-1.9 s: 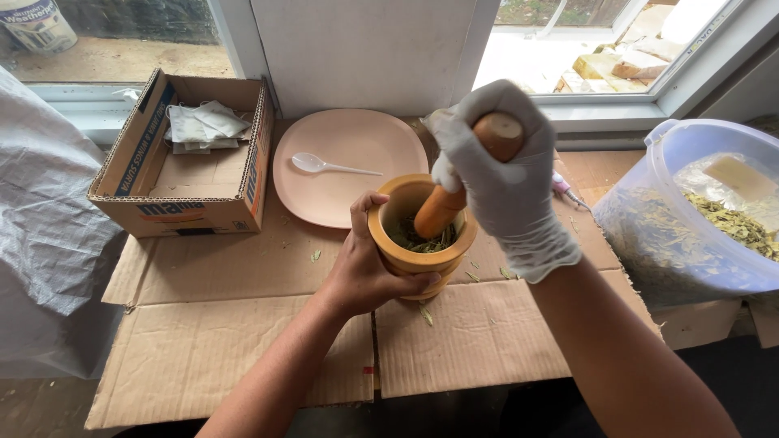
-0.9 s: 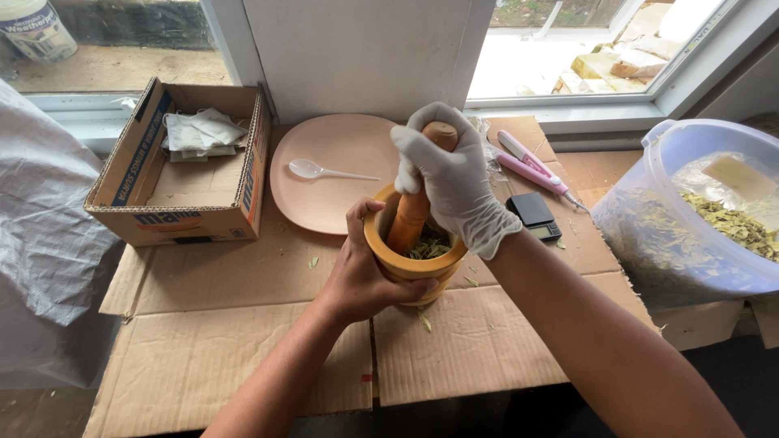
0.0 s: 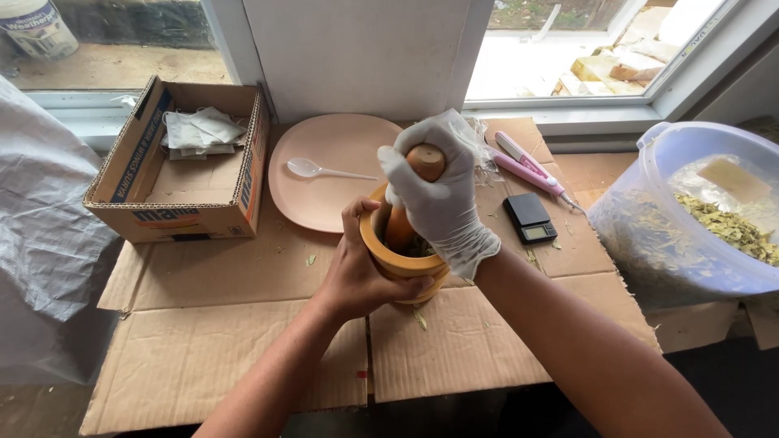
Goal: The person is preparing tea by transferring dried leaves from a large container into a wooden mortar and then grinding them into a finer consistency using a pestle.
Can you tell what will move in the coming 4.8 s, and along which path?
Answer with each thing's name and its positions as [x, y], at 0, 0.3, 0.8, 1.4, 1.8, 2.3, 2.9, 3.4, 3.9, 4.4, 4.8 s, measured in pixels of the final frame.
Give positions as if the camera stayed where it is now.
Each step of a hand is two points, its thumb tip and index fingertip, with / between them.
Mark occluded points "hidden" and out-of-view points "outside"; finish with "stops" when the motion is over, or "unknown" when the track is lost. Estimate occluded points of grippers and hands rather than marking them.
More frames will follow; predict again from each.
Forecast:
wooden pestle: [410, 201] [446, 180] [403, 194] [428, 195] [442, 193] [411, 187] [426, 201] [440, 184] [426, 197] [398, 200] [409, 197]
right hand: [383, 148]/[395, 159] [406, 131]/[427, 148] [370, 141]/[383, 150] [393, 154]/[402, 158] [409, 147]/[423, 153] [377, 135]/[385, 141] [389, 154]/[401, 161] [406, 122]/[419, 133] [392, 143]/[404, 149] [350, 157]/[361, 160] [368, 150]/[379, 154]

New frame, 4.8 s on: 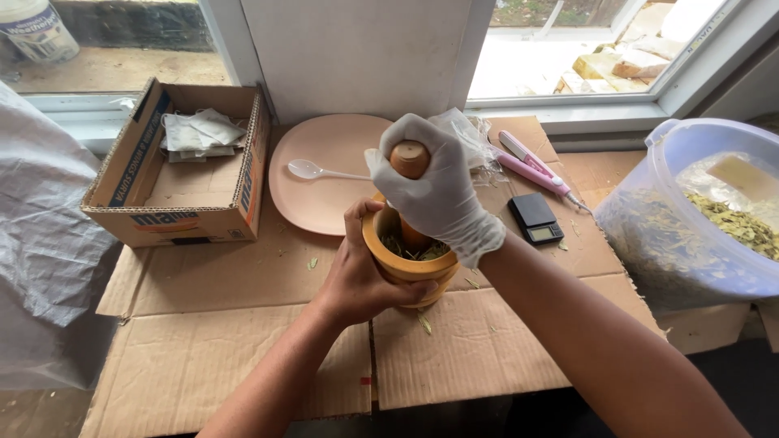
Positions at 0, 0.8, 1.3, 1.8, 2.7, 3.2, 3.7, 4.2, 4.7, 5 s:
wooden pestle: [413, 200] [435, 191] [409, 200] [449, 196] [412, 199] [429, 214] [424, 195] [417, 211] [395, 206] [409, 223]
right hand: [371, 151]/[382, 156] [400, 133]/[417, 143] [371, 153]/[386, 156] [412, 137]/[428, 140] [372, 145]/[384, 148] [392, 167]/[402, 172] [400, 136]/[410, 145] [379, 169]/[389, 176] [359, 162]/[365, 166] [367, 186]/[378, 194]

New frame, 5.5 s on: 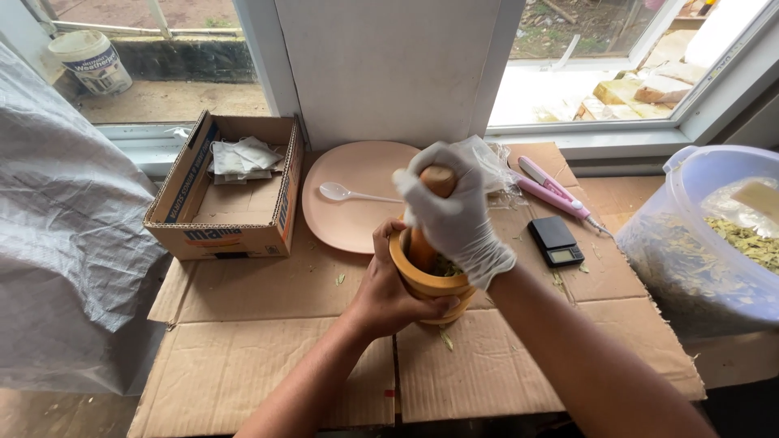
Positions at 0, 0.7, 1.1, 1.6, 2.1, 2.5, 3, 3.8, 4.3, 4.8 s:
wooden pestle: [428, 220] [452, 217] [450, 220] [457, 231] [455, 231] [438, 221] [464, 229] [439, 234] [455, 221] [443, 215]
right hand: [394, 176]/[405, 188] [428, 166]/[436, 174] [428, 166]/[437, 167] [423, 199]/[437, 204] [427, 189]/[439, 195] [409, 176]/[416, 182] [442, 182]/[451, 191] [400, 201]/[412, 211] [435, 169]/[442, 178] [427, 160]/[434, 167]

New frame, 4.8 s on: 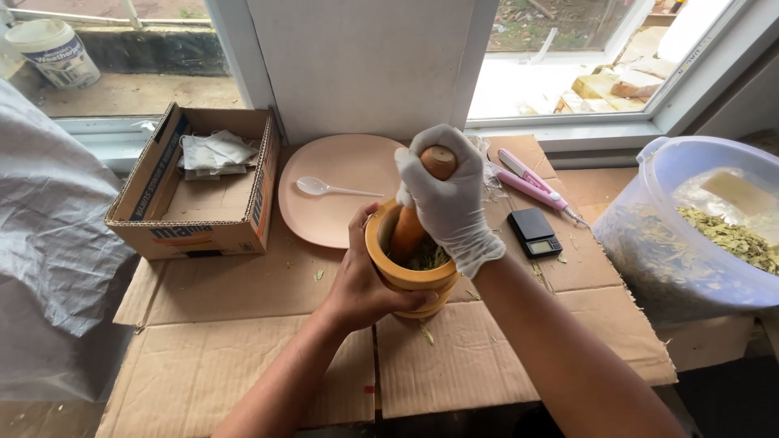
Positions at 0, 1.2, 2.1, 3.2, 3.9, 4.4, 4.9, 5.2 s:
wooden pestle: [419, 207] [432, 223] [433, 205] [400, 211] [408, 212] [440, 207] [399, 217] [429, 226]
right hand: [402, 151]/[409, 157] [398, 188]/[408, 191] [407, 147]/[419, 160] [368, 164]/[376, 170] [374, 165]/[383, 172] [404, 146]/[417, 158] [361, 172]/[372, 184] [398, 183]/[399, 195]

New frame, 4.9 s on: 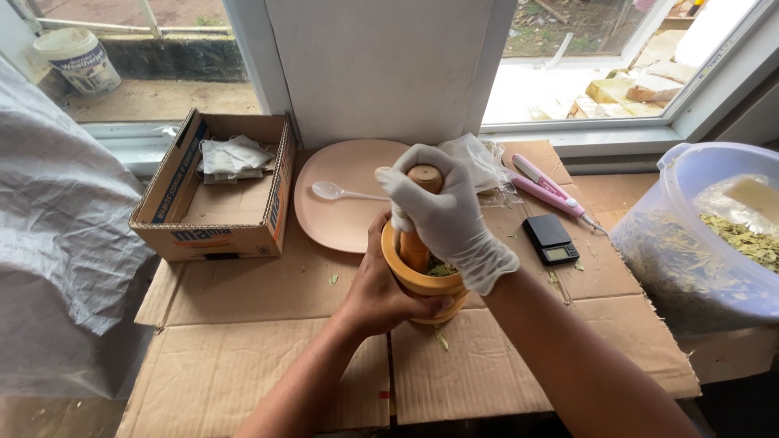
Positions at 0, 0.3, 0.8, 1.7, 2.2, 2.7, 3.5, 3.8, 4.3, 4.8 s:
wooden pestle: [417, 221] [448, 231] [434, 221] [442, 238] [437, 220] [470, 206] [441, 208] [446, 205] [418, 218] [441, 200]
right hand: [381, 176]/[391, 188] [417, 187]/[418, 199] [409, 164]/[415, 177] [408, 190]/[413, 204] [418, 159]/[424, 172] [441, 155]/[452, 178] [438, 143]/[446, 144] [433, 135]/[438, 143] [381, 184]/[389, 194] [416, 140]/[424, 150]

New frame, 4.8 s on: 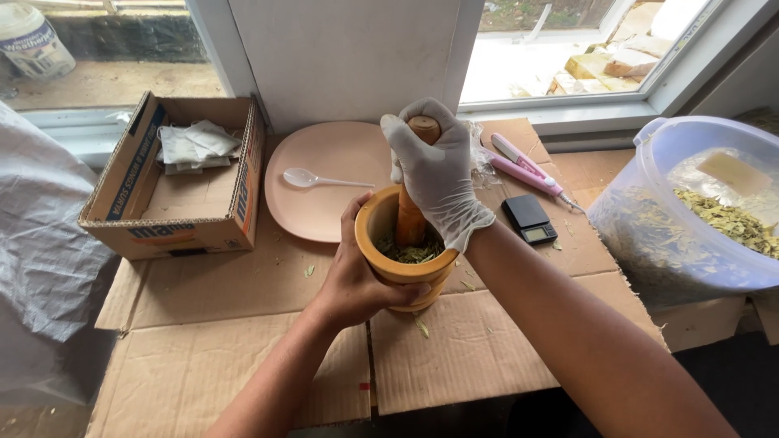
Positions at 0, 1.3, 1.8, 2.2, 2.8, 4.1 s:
wooden pestle: [415, 185] [409, 206] [400, 204] [429, 195] [418, 202] [420, 205]
right hand: [386, 121]/[394, 132] [373, 161]/[378, 173] [362, 150]/[369, 159] [381, 133]/[389, 146] [402, 141]/[407, 153] [407, 142]/[410, 156]

